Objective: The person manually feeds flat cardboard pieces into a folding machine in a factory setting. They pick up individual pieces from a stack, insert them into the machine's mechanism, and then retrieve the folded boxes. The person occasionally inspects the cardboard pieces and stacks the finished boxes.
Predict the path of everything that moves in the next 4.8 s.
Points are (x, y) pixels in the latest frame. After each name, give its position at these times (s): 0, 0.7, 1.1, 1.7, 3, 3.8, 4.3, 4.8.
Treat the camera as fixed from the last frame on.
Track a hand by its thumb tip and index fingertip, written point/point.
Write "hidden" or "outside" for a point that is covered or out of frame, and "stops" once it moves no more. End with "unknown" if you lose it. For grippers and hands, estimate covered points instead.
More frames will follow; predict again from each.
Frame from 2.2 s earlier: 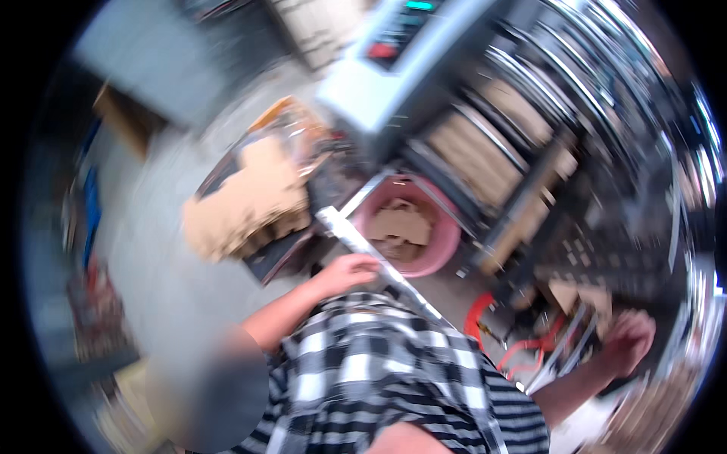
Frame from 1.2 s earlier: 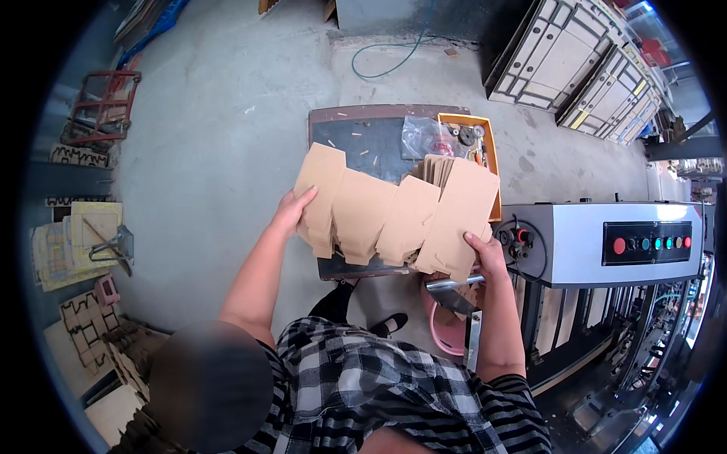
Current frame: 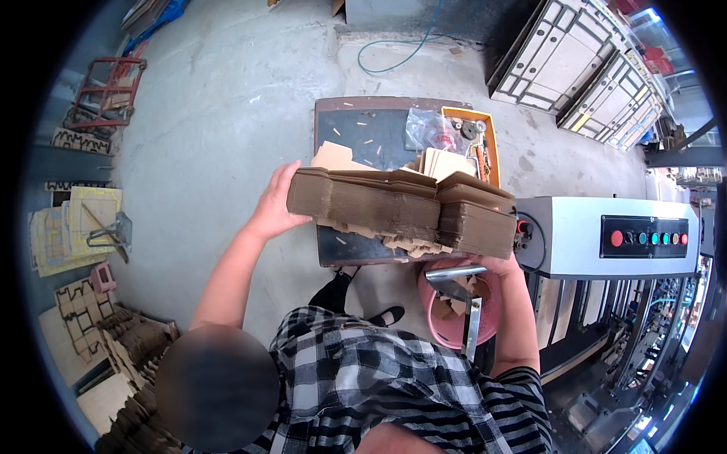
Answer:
stack of brown die-cut cardboard blanks: (398, 210) (401, 210) (402, 206) (402, 196) (405, 194) (654, 353) outside outside
left hand: (307, 220)/(300, 164) (393, 233)/(393, 177) (388, 230)/(395, 181) (389, 216)/(398, 177) (397, 212)/(404, 179) (494, 387)/(522, 396) (521, 431)/(545, 438) (511, 421)/(536, 421)
right hand: (469, 252)/(478, 220) (467, 248)/(471, 228) (465, 247)/(469, 224) (494, 237)/(501, 214) (463, 246)/(462, 218) (573, 403)/(610, 384) outside outside

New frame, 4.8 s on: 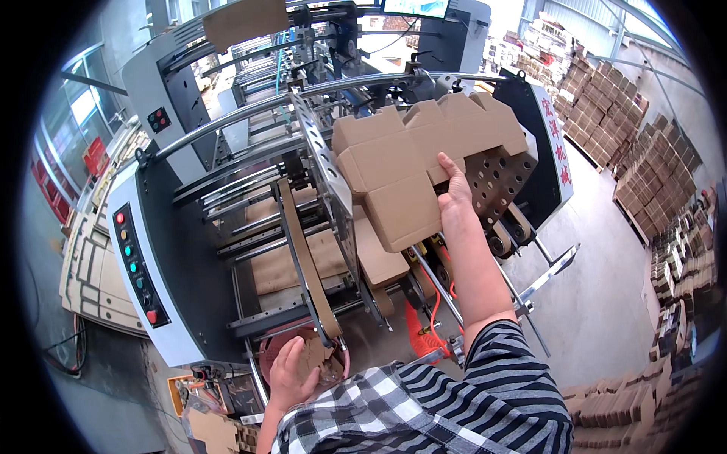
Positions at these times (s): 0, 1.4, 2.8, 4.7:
stack of brown die-cut cardboard blanks: (423, 148) (410, 203) (402, 227) (399, 218)
left hand: (317, 371)/(302, 342) (341, 373)/(336, 342) (345, 367)/(343, 345) (382, 279)/(367, 277)
right hand: (439, 153)/(434, 153) (424, 206)/(432, 215) (471, 198)/(472, 210) (394, 198)/(397, 192)

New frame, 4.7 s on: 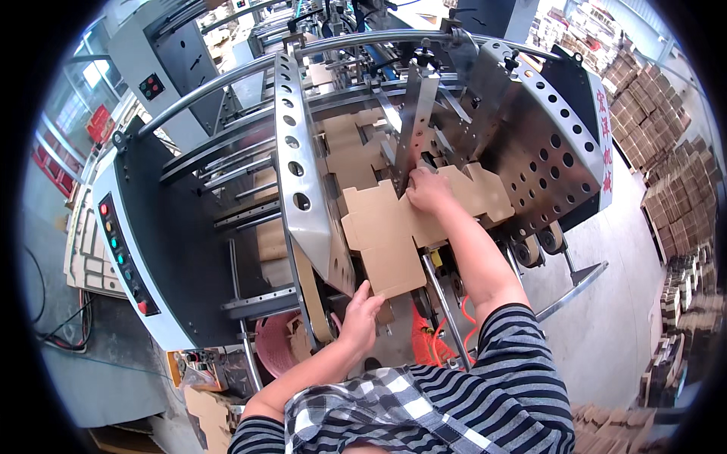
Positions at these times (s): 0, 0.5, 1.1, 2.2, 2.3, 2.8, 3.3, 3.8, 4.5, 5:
left hand: (383, 294)/(368, 281) (386, 280)/(377, 269) (397, 286)/(374, 270) (378, 266)/(380, 261) (374, 266)/(377, 264) (372, 276)/(375, 273) (366, 265)/(368, 259) (369, 268)/(371, 275) (372, 288)/(365, 287) (376, 289)/(381, 285)
right hand: (411, 185)/(416, 177) (408, 186)/(419, 180) (412, 176)/(424, 171) (455, 223)/(440, 231) (447, 222)/(434, 225) (504, 208)/(514, 214) (513, 185)/(508, 194) (502, 194)/(501, 200) (497, 214)/(495, 227) (495, 193)/(486, 200)

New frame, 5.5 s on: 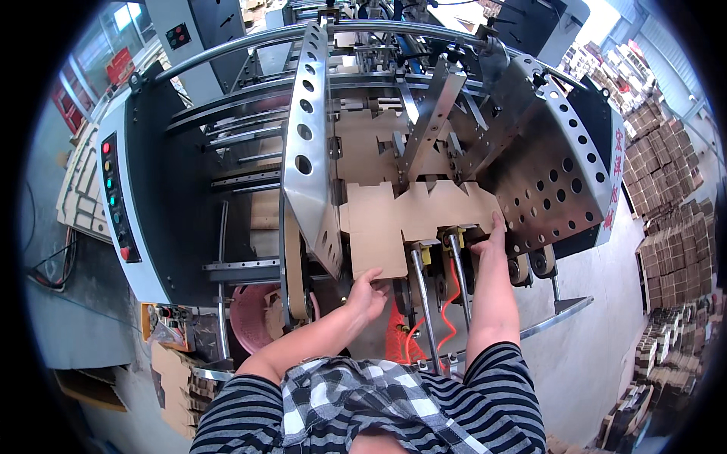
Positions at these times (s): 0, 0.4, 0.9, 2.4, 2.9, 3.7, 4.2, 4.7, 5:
stack of brown die-cut cardboard blanks: (176, 388) (176, 388) (176, 388) (176, 388) (191, 389) (168, 404) (179, 401) (187, 395) (177, 396)
left hand: (380, 267)/(383, 271) (379, 291)/(380, 292) (343, 303)/(348, 301) (199, 403)/(198, 394) (191, 432)/(193, 441) (182, 442)/(170, 443) (196, 438)/(175, 435) (198, 437)/(182, 434) (187, 439)/(172, 436)
right hand: (495, 206)/(482, 210) (496, 215)/(494, 216) (372, 297)/(375, 294) (228, 398)/(222, 387) (182, 347)/(191, 339) (176, 363)/(169, 348) (186, 362)/(169, 349) (161, 395)/(140, 386) (179, 393)/(170, 388)

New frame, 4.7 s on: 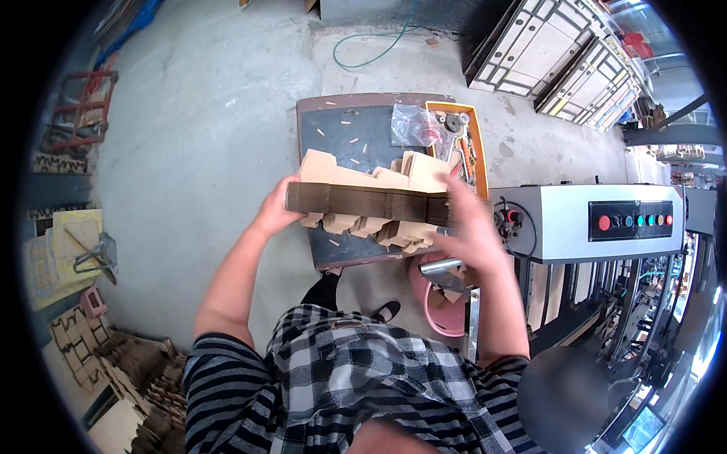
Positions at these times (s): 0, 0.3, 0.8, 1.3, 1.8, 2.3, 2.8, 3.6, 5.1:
stack of brown die-cut cardboard blanks: (386, 204) (395, 204) (592, 401) (567, 453) (544, 406) (533, 399) (520, 386) (541, 429) (541, 429)
stack of brown die-cut cardboard blanks: (375, 178) (375, 178) (375, 178) (375, 178) (375, 178) (375, 178) (375, 178) (375, 178) (378, 209)
left hand: (305, 214)/(299, 178) (308, 209)/(299, 170) (522, 269)/(534, 214) (538, 374)/(569, 346) (522, 372)/(549, 343) (513, 372)/(534, 346) (484, 365)/(504, 341) (381, 246)/(376, 232) (299, 213)/(290, 169)
right hand: (444, 230)/(450, 176) (413, 220)/(417, 202) (569, 437)/(583, 420) outside (548, 421)/(547, 416) (543, 430)/(526, 429) (525, 441)/(508, 440) (558, 403)/(565, 389) (445, 244)/(453, 214)

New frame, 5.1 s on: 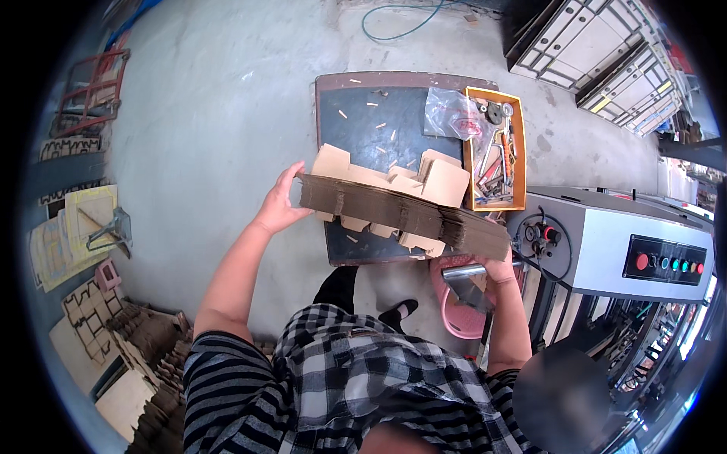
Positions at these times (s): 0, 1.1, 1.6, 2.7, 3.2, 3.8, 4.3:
stack of brown die-cut cardboard blanks: (400, 213) (424, 241) (577, 439) (548, 424) (542, 412) (540, 409) (542, 432)
left hand: (311, 212)/(301, 163) (316, 208)/(313, 159) (588, 368)/(638, 342) (530, 409)/(566, 389) (518, 392)/(549, 376) (504, 383)/(529, 366) (491, 370)/(515, 350)
right hand: (471, 252)/(484, 220) (417, 251)/(428, 232) outside/(552, 451) (541, 435)/(539, 429) (530, 443)/(519, 439) (531, 439)/(519, 434) (517, 421)/(513, 419)

